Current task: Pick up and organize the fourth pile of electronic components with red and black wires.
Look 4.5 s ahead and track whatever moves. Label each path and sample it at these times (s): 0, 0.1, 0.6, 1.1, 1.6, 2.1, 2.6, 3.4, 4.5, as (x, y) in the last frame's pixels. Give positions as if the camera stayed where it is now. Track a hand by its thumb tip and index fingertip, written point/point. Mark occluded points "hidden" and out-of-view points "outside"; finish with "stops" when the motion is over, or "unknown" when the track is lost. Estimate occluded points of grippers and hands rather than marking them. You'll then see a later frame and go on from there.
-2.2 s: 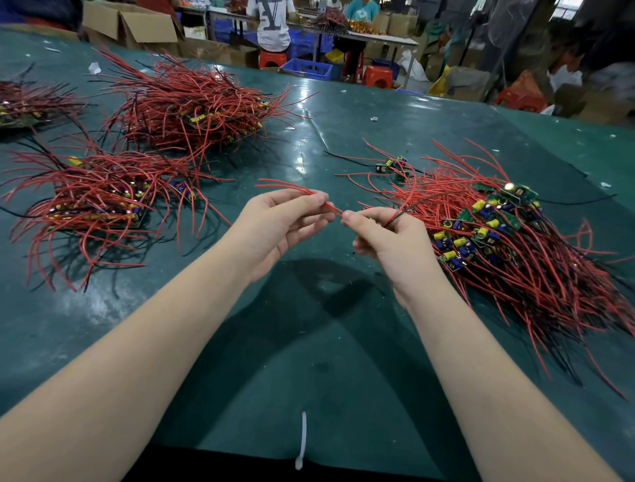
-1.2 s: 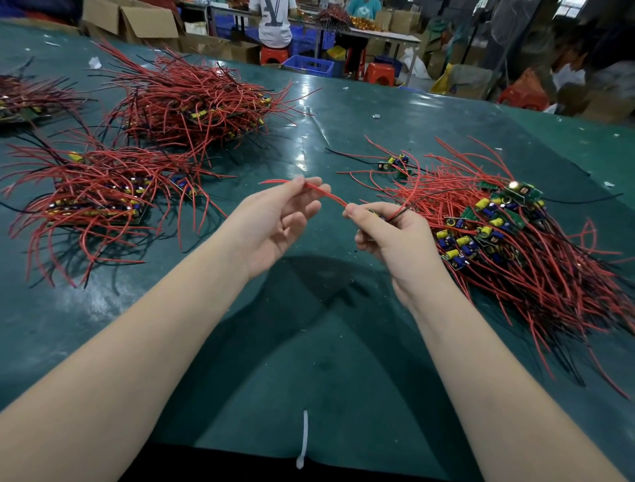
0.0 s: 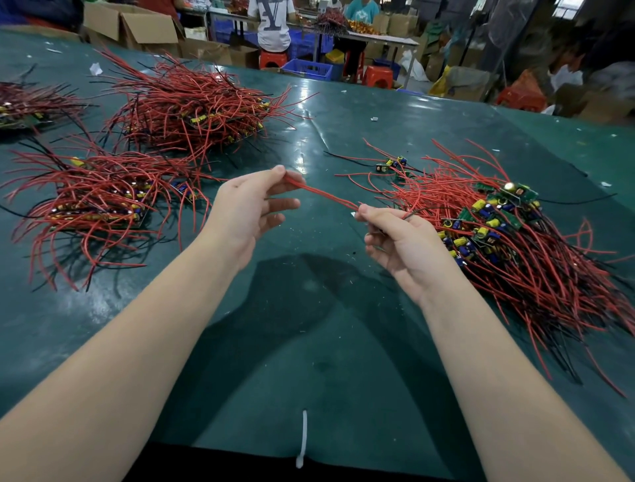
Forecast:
small circuit board with red and black wires: (371, 219) (373, 221) (374, 209) (374, 199) (350, 205) (342, 199) (349, 207) (352, 209) (337, 202)
left hand: (281, 168)/(301, 175) (278, 167)/(299, 173) (267, 177)/(281, 179) (269, 146)/(291, 169) (345, 212)/(347, 201) (345, 204)/(348, 195) (348, 212)/(357, 208) (347, 212)/(357, 208) (339, 205)/(344, 198)
right hand: (358, 206)/(355, 216) (361, 204)/(355, 214) (380, 201)/(367, 198) (383, 192)/(372, 189) (359, 200)/(359, 192) (355, 203)/(355, 192) (366, 200)/(367, 197) (365, 203)/(388, 197) (373, 199)/(372, 194)

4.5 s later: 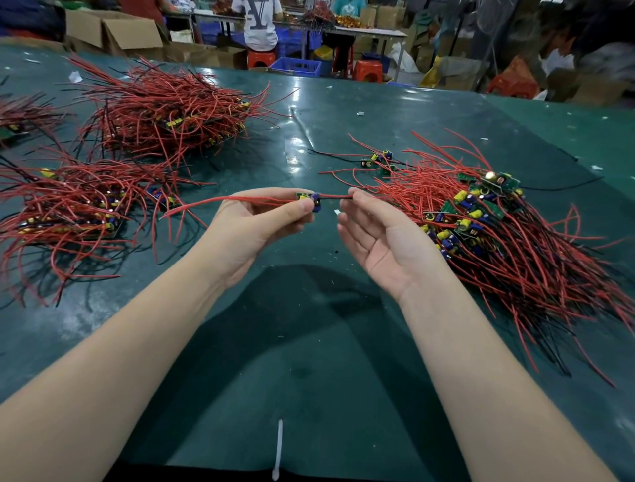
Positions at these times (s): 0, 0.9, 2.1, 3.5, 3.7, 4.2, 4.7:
small circuit board with red and black wires: (310, 202) (303, 203) (295, 201) (293, 208) (293, 211) (291, 211) (298, 217)
left hand: (310, 205)/(315, 197) (304, 207)/(306, 201) (290, 198)/(295, 199) (289, 206)/(296, 209) (290, 206)/(296, 212) (287, 205)/(293, 215) (292, 210)/(298, 221)
right hand: (348, 197)/(347, 192) (393, 188)/(382, 188) (391, 177)/(386, 176) (393, 197)/(373, 173) (383, 190)/(371, 171) (383, 184)/(379, 168) (381, 186)/(390, 175)

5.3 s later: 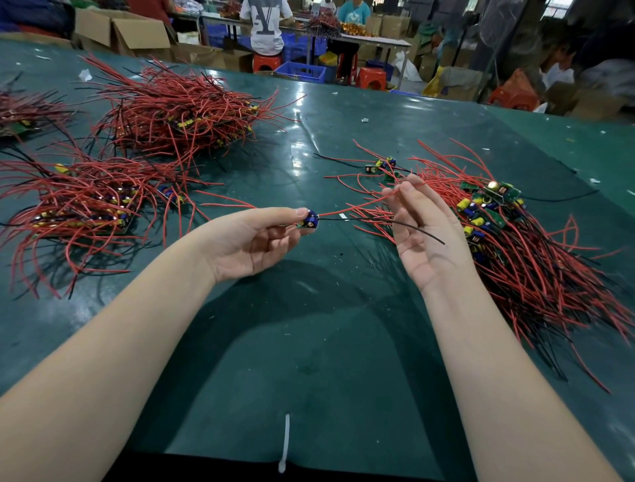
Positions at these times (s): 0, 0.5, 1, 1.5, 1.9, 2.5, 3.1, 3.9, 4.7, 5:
small circuit board with red and black wires: (309, 220) (306, 217) (294, 193) (309, 203) (314, 207) (309, 210) (305, 214) (315, 215) (299, 199) (299, 199)
left hand: (305, 215)/(312, 221) (304, 211)/(308, 221) (293, 190)/(295, 190) (311, 209)/(312, 198) (317, 216)/(320, 199) (312, 214)/(313, 207) (308, 213)/(309, 213) (315, 213)/(322, 211) (299, 196)/(304, 199) (297, 195)/(303, 198)
right hand: (398, 188)/(407, 178) (402, 186)/(405, 176) (372, 206)/(360, 203) (383, 196)/(366, 206) (385, 204)/(382, 205) (396, 193)/(396, 186) (402, 190)/(399, 188) (339, 214)/(342, 208) (388, 194)/(394, 193) (396, 189)/(397, 188)

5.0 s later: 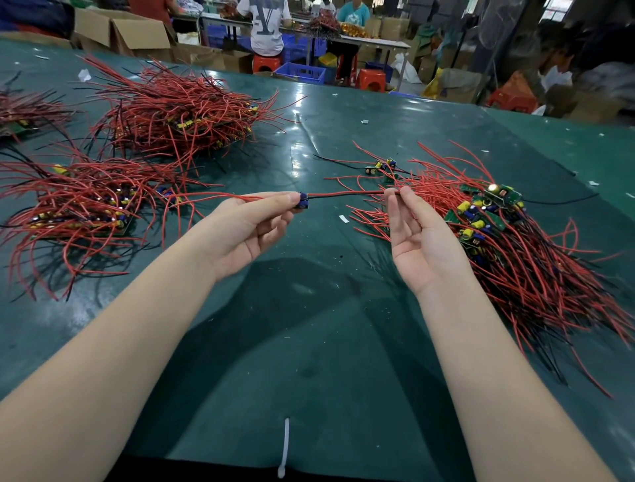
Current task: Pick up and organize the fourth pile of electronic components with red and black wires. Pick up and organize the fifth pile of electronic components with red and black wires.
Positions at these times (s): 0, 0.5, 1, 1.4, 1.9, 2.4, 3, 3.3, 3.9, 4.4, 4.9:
small circuit board with red and black wires: (300, 201) (297, 198) (298, 197) (303, 201) (306, 200) (304, 192) (439, 167) (477, 197) (466, 205) stops
small circuit board with splayed red and black wires: (176, 198) (176, 198) (176, 198) (176, 198) (176, 198) (176, 198) (176, 198) (176, 198) (193, 200) (206, 202) (283, 218)
small green circuit board with red and black wires: (165, 191) (165, 191) (165, 191) (165, 191) (165, 191) (165, 191) (165, 191) (165, 191) (184, 193) (199, 196) (278, 207)
left hand: (298, 197)/(304, 200) (295, 195)/(301, 196) (293, 192)/(300, 195) (302, 196)/(307, 199) (303, 197)/(309, 199) (300, 189)/(307, 192) (321, 199)/(336, 202) (317, 211)/(332, 212) (200, 189)/(194, 170) (209, 185)/(213, 213) (271, 194)/(279, 226)
right hand: (397, 191)/(398, 190) (410, 184)/(402, 188) (410, 186)/(406, 193) (420, 186)/(409, 206) (419, 189)/(416, 196) (358, 195)/(351, 200) (434, 167)/(411, 179) (468, 196)/(455, 197) (451, 209)/(432, 197) (428, 207)/(437, 191) (426, 197)/(423, 188)

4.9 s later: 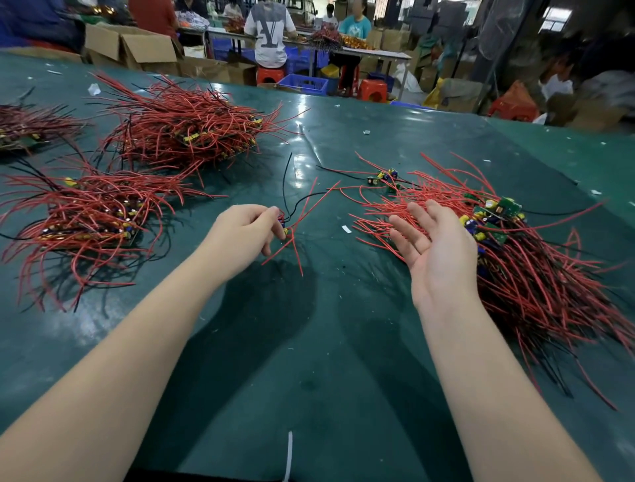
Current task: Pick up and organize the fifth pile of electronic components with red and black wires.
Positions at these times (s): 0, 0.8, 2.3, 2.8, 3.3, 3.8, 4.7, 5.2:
small circuit board with splayed red and black wires: (285, 232) (285, 233) (338, 239) (335, 228) (334, 224) (334, 220) (334, 233) (338, 234)
small green circuit board with red and black wires: (280, 221) (279, 224) (332, 235) (329, 242) (331, 241) (328, 241) stops
left hand: (273, 207)/(281, 238) (273, 205)/(280, 237) (314, 218)/(326, 245) (324, 233)/(333, 239) (329, 239)/(332, 234) (332, 232)/(336, 241) (338, 247)/(340, 247) (337, 251)/(343, 255)
right hand: (426, 209)/(423, 200) (410, 229)/(396, 221) (343, 232)/(333, 237) (331, 238)/(331, 233) (330, 227)/(342, 228) (333, 223)/(333, 222) (335, 228)/(332, 233) (341, 224)/(342, 237)

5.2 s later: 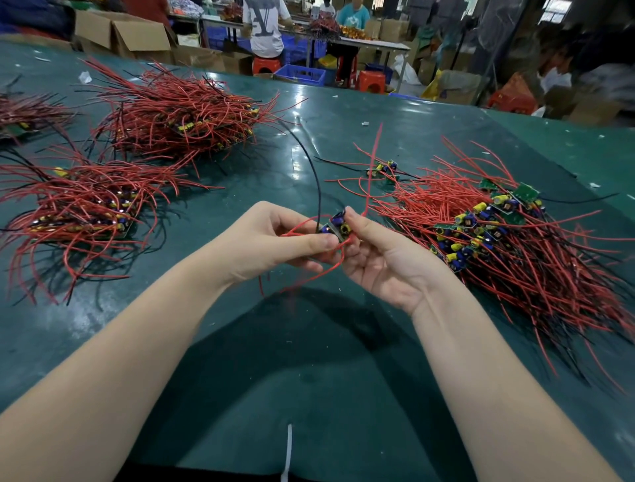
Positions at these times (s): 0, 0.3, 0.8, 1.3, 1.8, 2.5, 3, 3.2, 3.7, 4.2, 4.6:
small circuit board with splayed red and black wires: (340, 224) (351, 210) (388, 199) (384, 203) (340, 219) (325, 223) (322, 224) (318, 224) (335, 213) (315, 236) (320, 233)
small green circuit board with red and black wires: (326, 233) (321, 224) (293, 210) (207, 195) (191, 203) stops
left hand: (337, 242)/(344, 247) (332, 233)/(330, 243) (301, 212)/(303, 224) (203, 203)/(190, 199) (327, 234)/(337, 230) (316, 214)/(325, 218) (306, 216)/(318, 206) (307, 216)/(317, 207) (306, 198)/(329, 214) (298, 203)/(314, 212) (298, 202)/(312, 204)
right hand: (341, 215)/(342, 228) (353, 202)/(353, 214) (388, 191)/(388, 201) (378, 201)/(384, 201) (344, 216)/(335, 214) (325, 231)/(330, 217) (320, 234)/(325, 207) (317, 235)/(321, 209) (335, 221)/(340, 203) (314, 244)/(313, 226) (319, 237)/(318, 224)

